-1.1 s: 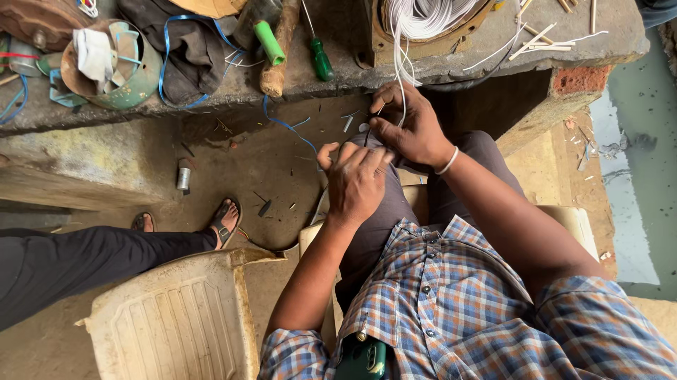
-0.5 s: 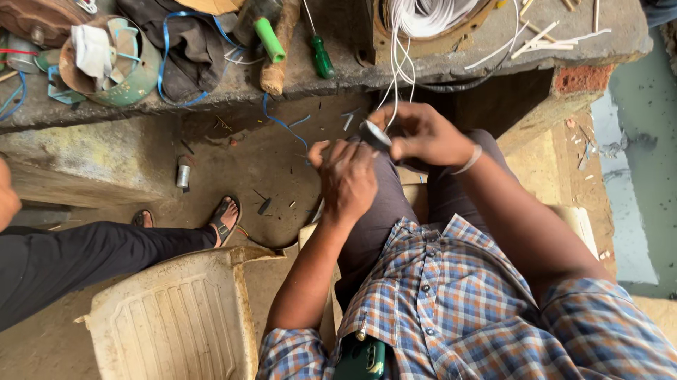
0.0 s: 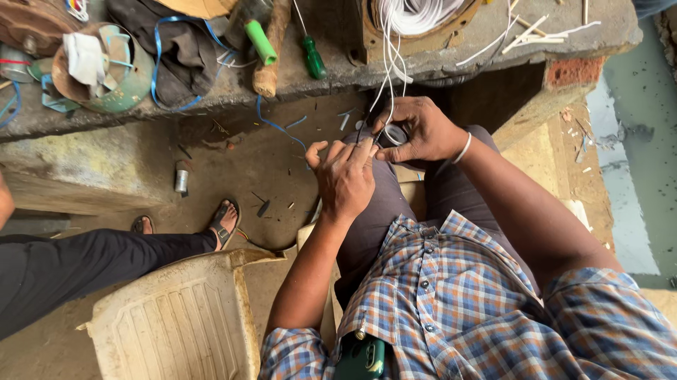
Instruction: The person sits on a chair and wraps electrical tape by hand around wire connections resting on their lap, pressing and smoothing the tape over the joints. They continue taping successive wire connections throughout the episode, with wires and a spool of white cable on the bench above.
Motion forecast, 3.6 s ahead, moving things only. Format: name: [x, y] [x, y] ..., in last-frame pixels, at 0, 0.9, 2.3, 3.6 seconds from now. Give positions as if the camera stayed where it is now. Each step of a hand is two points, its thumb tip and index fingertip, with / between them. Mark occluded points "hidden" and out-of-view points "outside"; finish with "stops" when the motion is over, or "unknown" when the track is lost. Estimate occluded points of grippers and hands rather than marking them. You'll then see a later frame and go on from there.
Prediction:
black electrical tape roll: [395, 134] [375, 134] [378, 124] [391, 141]
right hand: [386, 160]/[379, 132] [388, 146]/[373, 122] [377, 139]/[371, 108] [386, 150]/[372, 127]

